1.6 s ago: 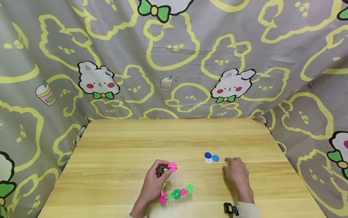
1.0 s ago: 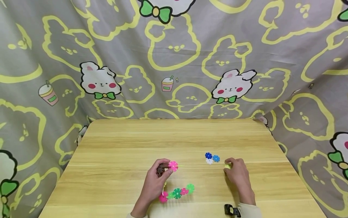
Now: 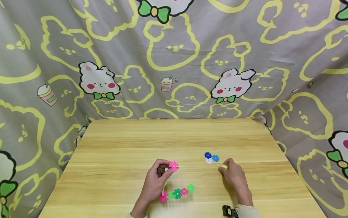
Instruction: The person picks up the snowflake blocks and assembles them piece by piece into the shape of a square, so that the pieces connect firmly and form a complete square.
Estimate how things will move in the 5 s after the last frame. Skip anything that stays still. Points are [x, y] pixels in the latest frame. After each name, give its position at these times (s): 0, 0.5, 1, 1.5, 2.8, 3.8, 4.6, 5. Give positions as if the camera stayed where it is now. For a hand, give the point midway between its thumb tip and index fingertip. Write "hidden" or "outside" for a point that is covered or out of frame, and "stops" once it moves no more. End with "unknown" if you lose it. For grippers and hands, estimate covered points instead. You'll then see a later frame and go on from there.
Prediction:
multicolored snowflake block chain: [171, 184] [170, 184] [170, 183] [170, 183] [171, 183] [175, 180] [182, 188] [179, 185]
yellow snowflake block: [225, 167] [210, 160] [191, 160] [189, 163] [188, 164] [190, 159] [178, 165] [168, 162]
right hand: [224, 168] [210, 160] [191, 160] [188, 162] [187, 165] [190, 158] [177, 164] [193, 153]

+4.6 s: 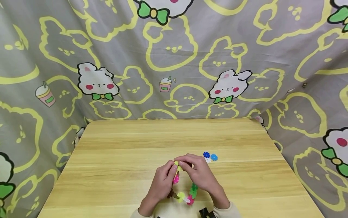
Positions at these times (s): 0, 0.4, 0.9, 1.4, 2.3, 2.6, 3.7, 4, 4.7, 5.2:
multicolored snowflake block chain: [182, 187] [178, 184] stops
yellow snowflake block: [177, 165] [168, 162] [162, 160] [161, 160] [161, 161] [162, 161] [162, 161] [163, 162] stops
light blue snowflake block: [214, 157] [214, 157] [214, 157] [213, 158] [203, 152] [193, 152] [172, 160] [172, 161] stops
left hand: [178, 169] [168, 167] [161, 165] [160, 164] [161, 164] [161, 164] [162, 163] [163, 163] stops
right hand: [177, 163] [193, 153] [211, 156] [215, 159] [204, 153] [193, 153] [174, 163] [172, 165] stops

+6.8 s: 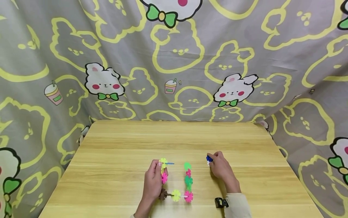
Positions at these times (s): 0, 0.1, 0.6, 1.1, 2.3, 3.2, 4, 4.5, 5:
dark blue snowflake block: [209, 159] [210, 159] [210, 161] [205, 155] [180, 163] [179, 162] [175, 163] [172, 162] [172, 161]
left hand: [163, 165] [163, 165] [164, 165] [164, 165] [165, 165] [166, 165] [173, 165] [170, 164] [170, 164]
right hand: [210, 159] [210, 160] [211, 163] [204, 156] [178, 163] [177, 163] [177, 162] [202, 155] [211, 158]

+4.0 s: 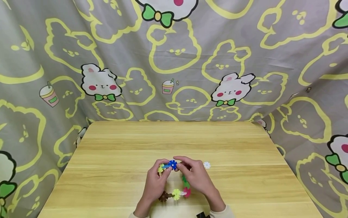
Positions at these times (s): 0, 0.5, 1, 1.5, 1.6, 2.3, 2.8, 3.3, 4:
white snowflake block: [207, 165] [207, 165] [207, 165] [206, 165] [206, 165] [199, 160] [195, 158] [184, 163] [181, 166]
right hand: [175, 163] [200, 155] [209, 157] [207, 164] [207, 165] [200, 161] [195, 159] [184, 166] [180, 169]

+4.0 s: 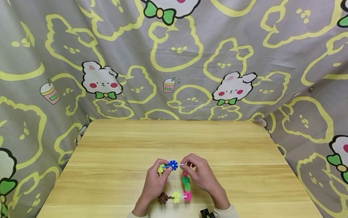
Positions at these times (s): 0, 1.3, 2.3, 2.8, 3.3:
right hand: [181, 168] [188, 159] stops

